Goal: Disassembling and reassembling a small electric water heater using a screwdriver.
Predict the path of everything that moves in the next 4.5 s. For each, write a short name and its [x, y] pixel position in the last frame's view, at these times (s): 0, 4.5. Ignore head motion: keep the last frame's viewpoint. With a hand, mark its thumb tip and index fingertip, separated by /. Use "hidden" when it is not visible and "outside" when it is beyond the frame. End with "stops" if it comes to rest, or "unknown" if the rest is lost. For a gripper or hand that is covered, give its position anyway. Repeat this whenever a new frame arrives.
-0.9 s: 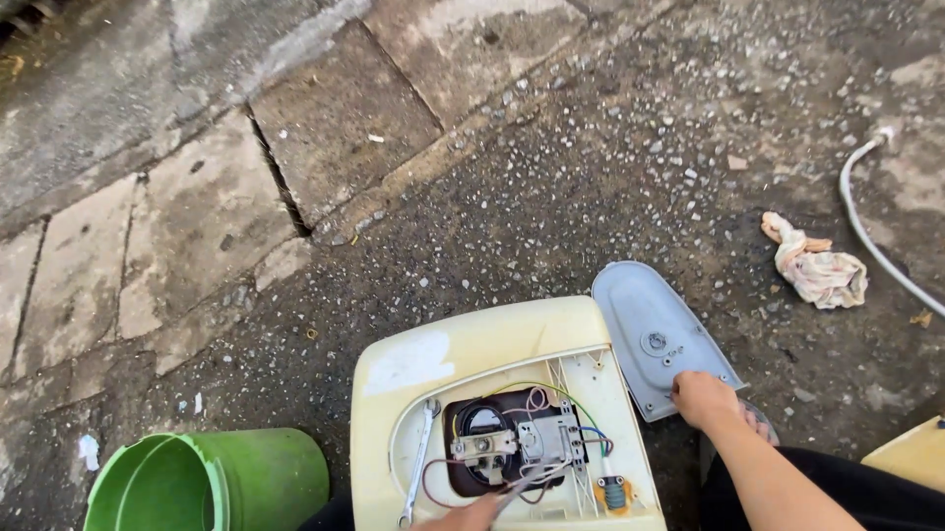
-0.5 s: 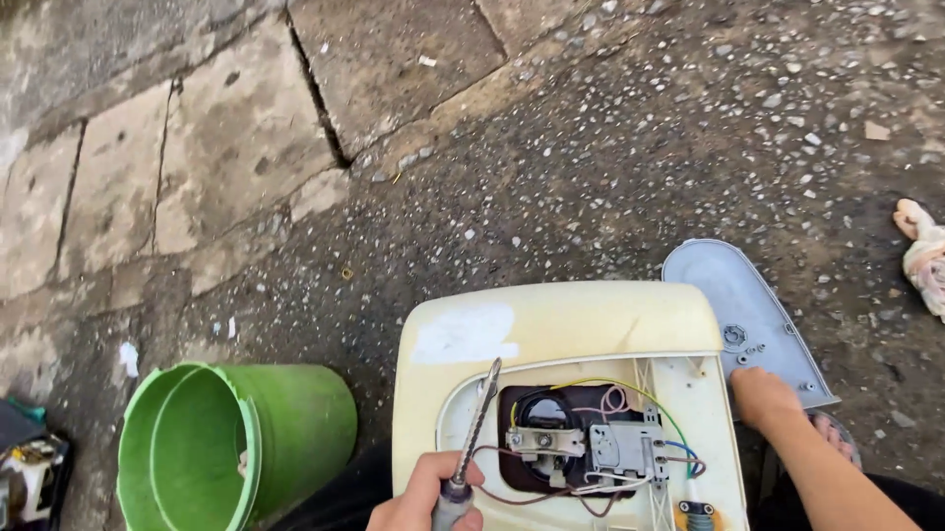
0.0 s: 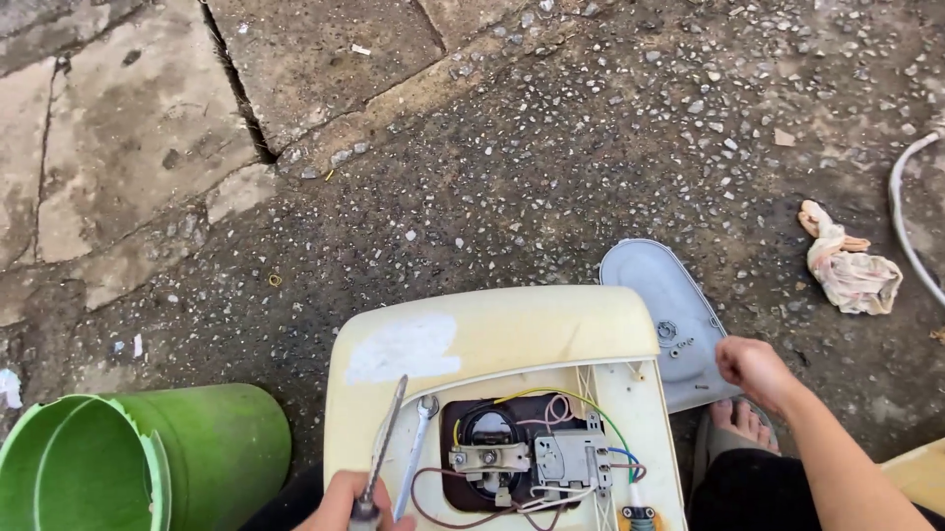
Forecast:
right hand: [725, 357]/[723, 360] [756, 317]/[769, 344]

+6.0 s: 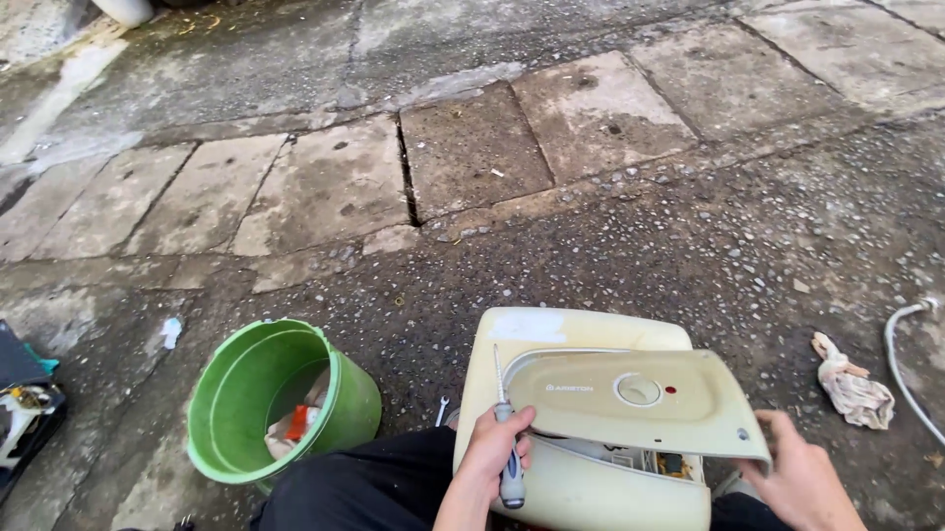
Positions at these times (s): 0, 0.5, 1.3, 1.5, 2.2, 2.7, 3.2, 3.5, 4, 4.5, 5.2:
screwdriver with gray-blue handle: [505, 423] [511, 396] [490, 396] [489, 397] [677, 483] [588, 399] [556, 378] [551, 381] [535, 390] stops
gray-beige water heater cover panel: [635, 400] [607, 416] [607, 421] [601, 418] [614, 405] stops
left hand: [526, 414]/[522, 417] [539, 417]/[501, 397] [526, 408]/[486, 396] [524, 409]/[486, 400] [698, 514]/[688, 499] [603, 422]/[598, 424] [570, 402]/[563, 393] [567, 400]/[562, 394] [554, 383]/[557, 386] stops
right hand: [739, 469]/[757, 423] [687, 443]/[703, 457] [677, 432]/[700, 466] [689, 430]/[701, 456] [725, 489]/[682, 448] [607, 407]/[600, 392] [597, 386]/[583, 373] [653, 400]/[672, 373] [776, 492]/[754, 483] [720, 481]/[718, 467] [718, 491]/[709, 461]

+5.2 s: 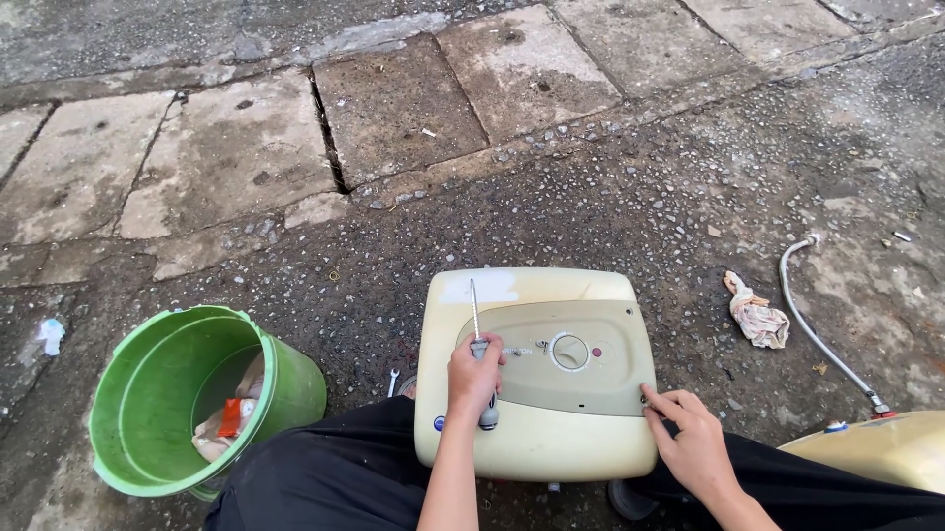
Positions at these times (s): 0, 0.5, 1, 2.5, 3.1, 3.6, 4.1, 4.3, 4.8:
screwdriver with gray-blue handle: [480, 350] [589, 412] [609, 410] [627, 402] [625, 405] [623, 406] [629, 407] [572, 400] hidden
left hand: [496, 343]/[500, 343] [592, 415]/[587, 401] [608, 423]/[590, 412] [609, 403]/[603, 404] [608, 409]/[601, 410] [597, 406]/[595, 412] [601, 416]/[598, 422] [621, 411]/[619, 407] [668, 429]/[648, 403]
right hand: [650, 415]/[641, 391] [650, 414]/[645, 404] [651, 412]/[642, 399] [657, 411]/[654, 389] [655, 411]/[645, 397] [648, 408]/[647, 406] [646, 406]/[647, 404] [642, 406]/[647, 411] [645, 407]/[649, 416]

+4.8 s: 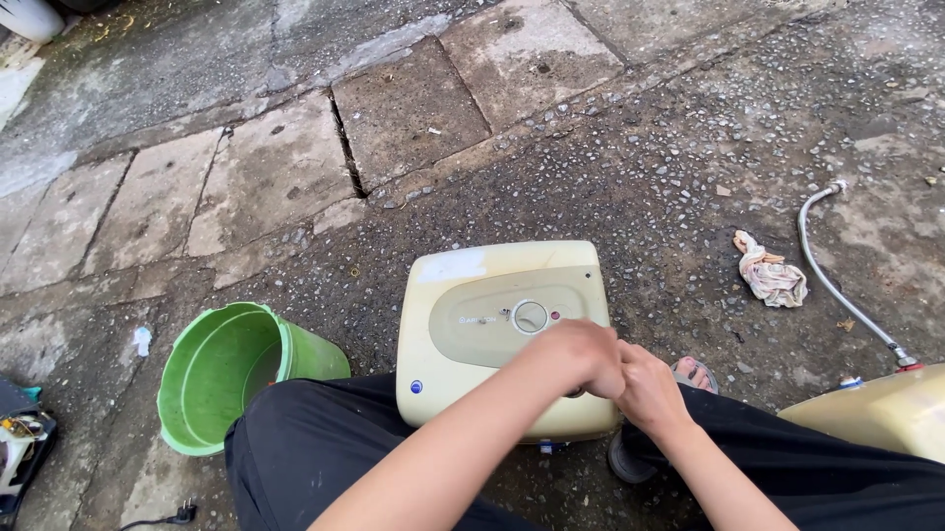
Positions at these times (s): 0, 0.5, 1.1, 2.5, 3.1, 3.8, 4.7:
left hand: [604, 381]/[598, 361] [598, 328]/[607, 331] [605, 311]/[593, 298] [627, 324]/[618, 302] [633, 307]/[616, 304] [635, 316]/[604, 303] [618, 306]/[609, 308]
right hand: [607, 368]/[612, 378] [610, 367]/[614, 372] [611, 356]/[599, 315] [626, 366]/[611, 358] [624, 340]/[626, 339] [621, 355]/[614, 356] [629, 337]/[632, 331]

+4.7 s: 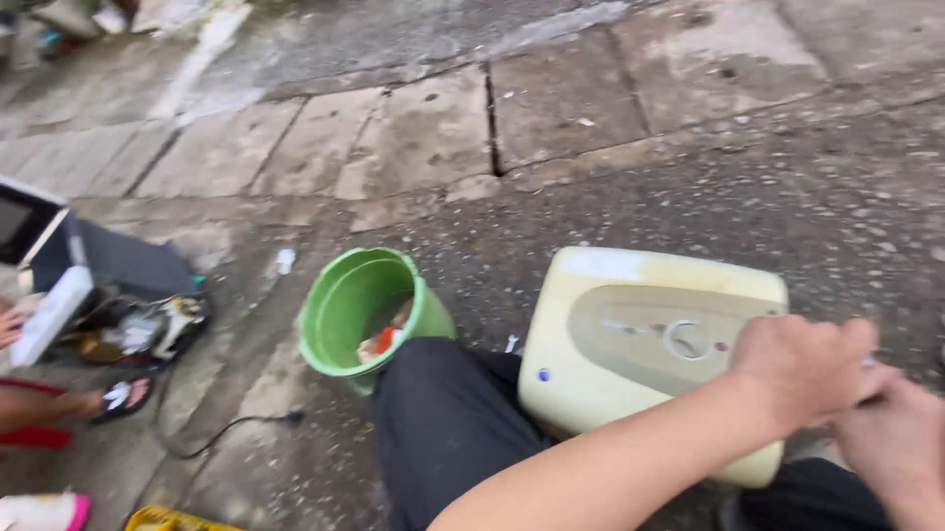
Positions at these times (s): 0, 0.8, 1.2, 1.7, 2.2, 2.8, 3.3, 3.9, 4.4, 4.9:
left hand: [865, 365]/[842, 363] [880, 378]/[862, 365] [877, 373]/[858, 362] [871, 385]/[869, 364] [878, 388]/[867, 352] [886, 370]/[842, 360] [863, 381]/[844, 361] [891, 398]/[854, 363] [852, 376]/[825, 375] [843, 365]/[822, 361]
right hand: [833, 401]/[838, 394] [852, 401]/[845, 400] [830, 400]/[853, 382] [844, 415]/[835, 396] [851, 421]/[831, 395] [836, 413]/[828, 387] [817, 417]/[823, 389] [831, 411]/[835, 391] [819, 404]/[832, 393] [812, 412]/[832, 368]

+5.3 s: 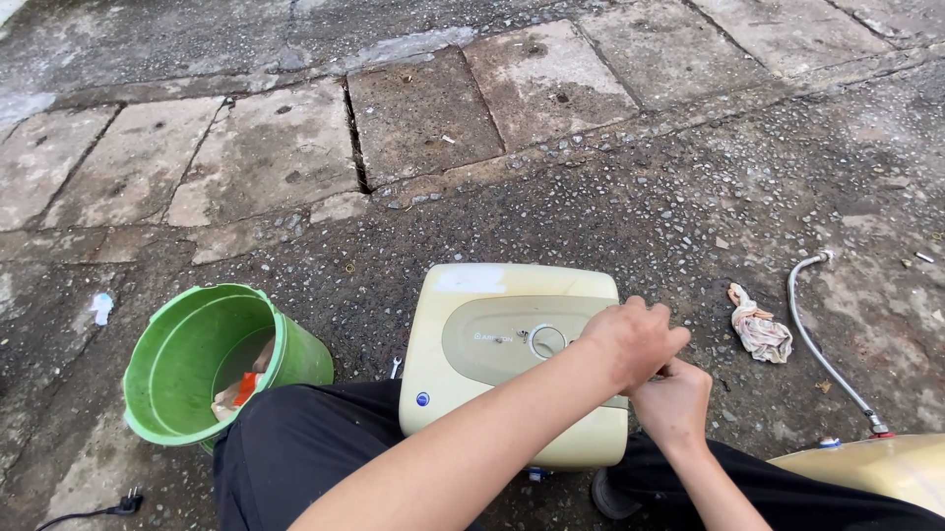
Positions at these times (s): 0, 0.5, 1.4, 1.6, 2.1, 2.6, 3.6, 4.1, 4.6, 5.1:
screwdriver with gray-blue handle: hidden hidden [438, 359] [434, 356] [435, 353] [443, 350] [582, 306] [591, 306] [571, 293] [624, 260]
small metal screw: [521, 335] [521, 335] [522, 327] [497, 324] [553, 260] [572, 270] [606, 278] [628, 278] hidden hidden
left hand: [643, 360]/[656, 342] [642, 366]/[639, 362] [424, 371]/[449, 345] [422, 370]/[449, 346] [418, 368]/[448, 349] [429, 363]/[454, 345] [560, 318]/[561, 314] [563, 313]/[561, 313] [597, 306]/[593, 303] [639, 285]/[631, 285]
right hand: [631, 378]/[644, 370] [637, 394]/[630, 374] [536, 343]/[540, 323] [528, 346]/[531, 333] [596, 305]/[599, 299] [615, 307]/[612, 300] [613, 320]/[608, 310] [611, 317]/[601, 306] [611, 319]/[603, 318] [617, 310]/[611, 300]

